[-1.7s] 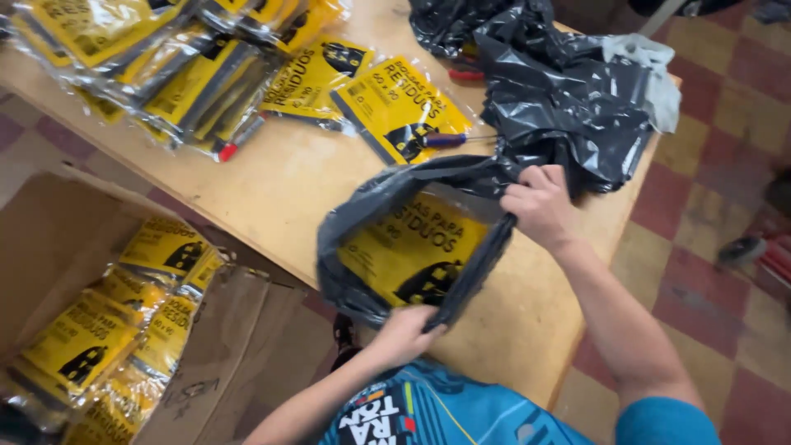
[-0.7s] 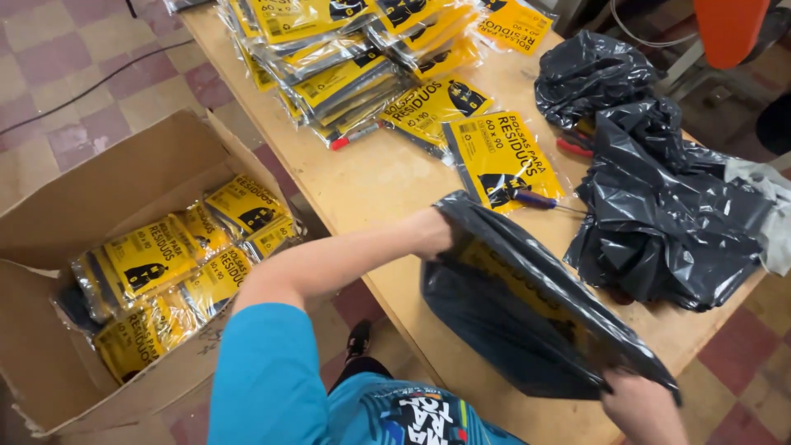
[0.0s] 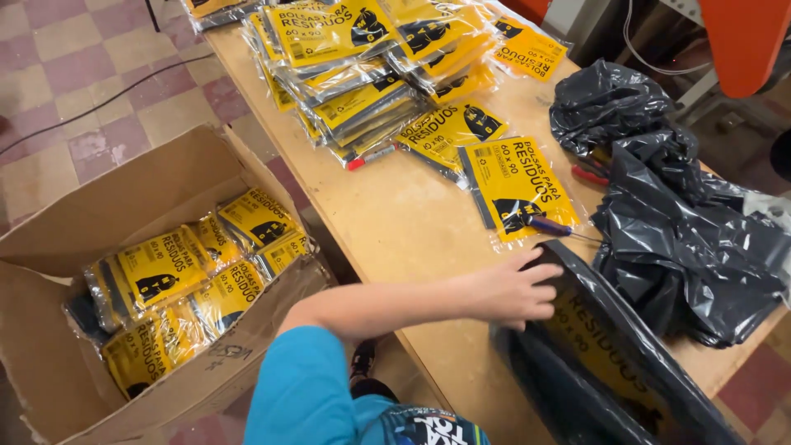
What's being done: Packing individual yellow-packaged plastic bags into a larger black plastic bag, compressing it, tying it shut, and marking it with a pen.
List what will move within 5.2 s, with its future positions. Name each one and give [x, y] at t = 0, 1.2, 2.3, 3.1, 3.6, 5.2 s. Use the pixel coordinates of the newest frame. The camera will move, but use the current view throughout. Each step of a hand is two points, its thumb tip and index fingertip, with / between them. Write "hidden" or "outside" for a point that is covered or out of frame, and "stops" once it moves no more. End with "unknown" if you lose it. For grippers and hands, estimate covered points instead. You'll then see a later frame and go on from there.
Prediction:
stack of yellow bag packs: [229, 297] [229, 297] [242, 318] [226, 310] [225, 316] [199, 280]
left hand: [518, 327]/[538, 306] [203, 317]/[196, 323] [235, 314]/[236, 296] [202, 306]/[204, 301] [240, 306]/[238, 308] [187, 287]/[189, 286]
right hand: outside/[704, 429] [221, 278]/[214, 276] [237, 271]/[237, 272] [226, 280]/[230, 279] [215, 299]/[222, 300] [194, 241]/[178, 258]

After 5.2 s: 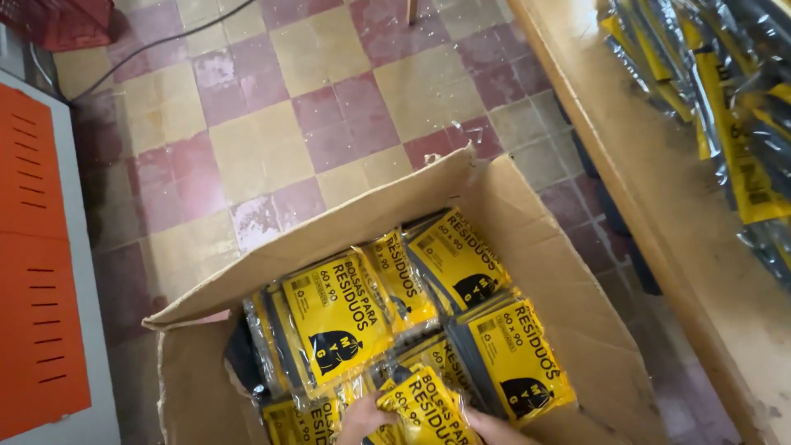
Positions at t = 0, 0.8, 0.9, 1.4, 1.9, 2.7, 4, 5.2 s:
stack of yellow bag packs: [420, 414] [409, 412] [409, 415] outside outside outside outside outside
left hand: [402, 421]/[391, 399] [382, 406]/[357, 384] [377, 412]/[364, 397] outside outside outside outside outside
right hand: [453, 397]/[419, 412] [450, 433]/[449, 425] [451, 430]/[449, 424] outside outside outside unknown

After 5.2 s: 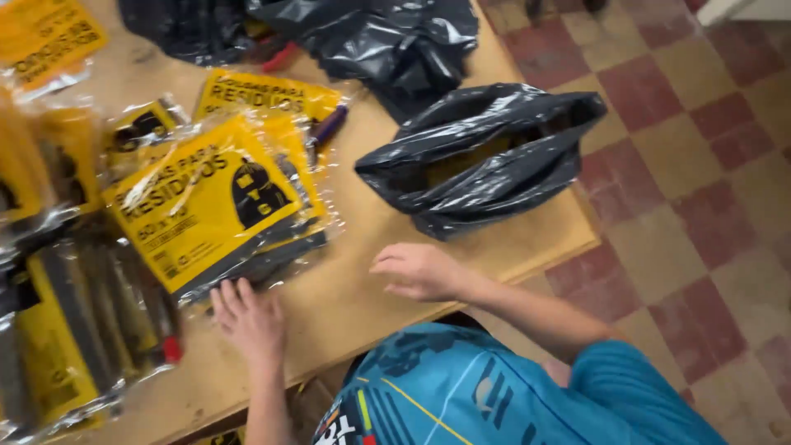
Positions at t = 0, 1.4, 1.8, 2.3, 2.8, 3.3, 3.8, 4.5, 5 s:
open black plastic bag with yellow packs: [482, 158] [501, 92] [459, 124] stops
stack of yellow bag packs: [216, 204] [229, 216] [229, 216] [230, 225] hidden hidden hidden hidden hidden
yellow bag pack: hidden hidden hidden hidden [228, 207] [241, 199] [356, 257] [353, 298] hidden
yellow bag pack: hidden hidden hidden hidden hidden hidden [198, 281] [248, 205] [240, 214]
left hand: [274, 301]/[242, 278] [378, 127]/[371, 136] [227, 207]/[215, 211] [202, 264]/[183, 261] [206, 260]/[182, 263] [176, 217]/[170, 207] [286, 338]/[274, 323] [209, 228]/[172, 244] [197, 235]/[165, 257]
right hand: [388, 283]/[373, 265] [570, 111]/[570, 64] [485, 201]/[466, 178] [277, 199]/[300, 167] [384, 265]/[393, 258] [405, 266]/[413, 260] [391, 215]/[387, 206] [391, 268]/[399, 232] [375, 283]/[372, 253]

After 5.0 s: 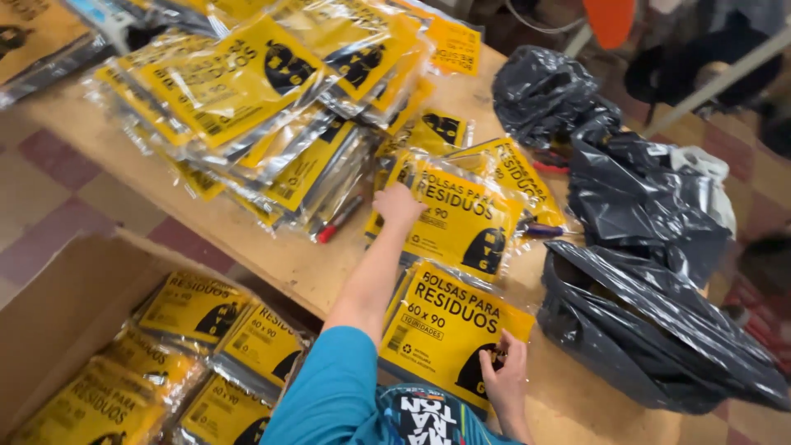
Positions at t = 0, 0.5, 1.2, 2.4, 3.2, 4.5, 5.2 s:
stack of yellow bag packs: hidden hidden hidden [469, 351] [472, 341] [454, 335] [463, 335]
yellow bag pack: [457, 220] [522, 249] [545, 363] [480, 347] [480, 341] [462, 332] [463, 332]
left hand: [429, 204]/[398, 194] [504, 248]/[506, 247] [479, 365]/[486, 359] [416, 348]/[404, 347] [423, 339]/[410, 328] [397, 218]/[399, 211] [408, 238]/[385, 228]
right hand: [484, 352]/[501, 333] [528, 327]/[526, 314] [623, 331]/[619, 344] [519, 380]/[528, 371] [509, 378]/[522, 370] [496, 377]/[510, 368] [496, 379]/[521, 366]

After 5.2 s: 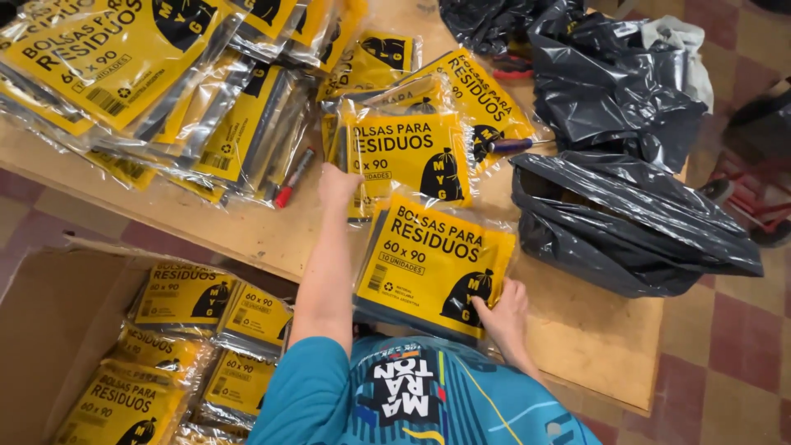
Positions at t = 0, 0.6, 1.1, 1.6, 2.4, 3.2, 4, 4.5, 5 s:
stack of yellow bag packs: [433, 266] [446, 300] [443, 259] [454, 260] stops
yellow bag pack: [405, 158] [491, 214] [445, 263] [443, 272] [443, 272] hidden hidden hidden hidden
yellow bag pack: hidden [397, 162] [397, 152] [388, 153] [479, 196] [517, 265] [437, 271] [433, 274] hidden
yellow bag pack: hidden hidden hidden hidden [399, 134] [399, 134] [399, 134] [405, 134] [440, 173]
left hand: [366, 180]/[341, 173] [414, 239]/[408, 230] [353, 168]/[333, 151] [336, 140]/[325, 138] [437, 200]/[448, 209] [400, 207]/[407, 202] [372, 208]/[352, 203] [359, 162]/[350, 160] [351, 190]/[344, 175]
right hand: [474, 299]/[498, 282] [547, 237]/[565, 210] [501, 264]/[500, 266] [518, 270]/[538, 258] [473, 241]/[465, 231] [619, 263]/[583, 241] [487, 227]/[502, 213] [436, 143]/[456, 146] [471, 233]/[489, 210]

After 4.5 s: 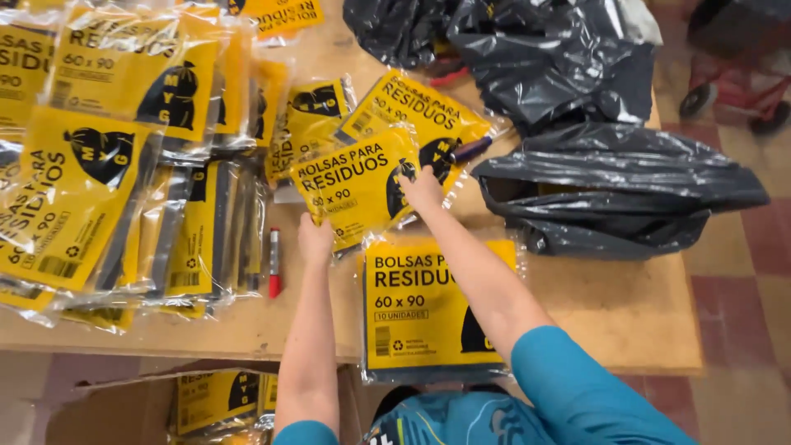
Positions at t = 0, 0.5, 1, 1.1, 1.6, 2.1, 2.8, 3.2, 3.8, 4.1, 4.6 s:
stack of yellow bag packs: [439, 309] [439, 309] [438, 310] [441, 306] [462, 316] [462, 316] [449, 315] [442, 322] [450, 328] [444, 321] [462, 365]
yellow bag pack: [426, 117] [426, 117] [426, 117] [419, 125] [423, 130] [484, 217] [449, 310] hidden hidden hidden hidden
yellow bag pack: [362, 183] [397, 239] [440, 303] [444, 299] [469, 313] [469, 313] hidden hidden hidden hidden hidden
left hand: [330, 221]/[321, 221] [324, 267]/[314, 252] [372, 168]/[359, 154] [377, 137]/[356, 118] [374, 114]/[366, 115] [404, 264]/[397, 269] [386, 313]/[362, 291] [357, 337]/[361, 335] [396, 362]/[388, 351] [413, 378]/[409, 369] [420, 386]/[417, 374]
right hand: [397, 178]/[419, 172] [452, 282]/[461, 252] [507, 326]/[520, 287] [512, 324]/[532, 285] [551, 320]/[556, 300] [523, 228]/[503, 217] [496, 305]/[518, 291] [476, 284]/[503, 242] [408, 289]/[409, 279] [412, 278]/[410, 247] [467, 345]/[449, 335]

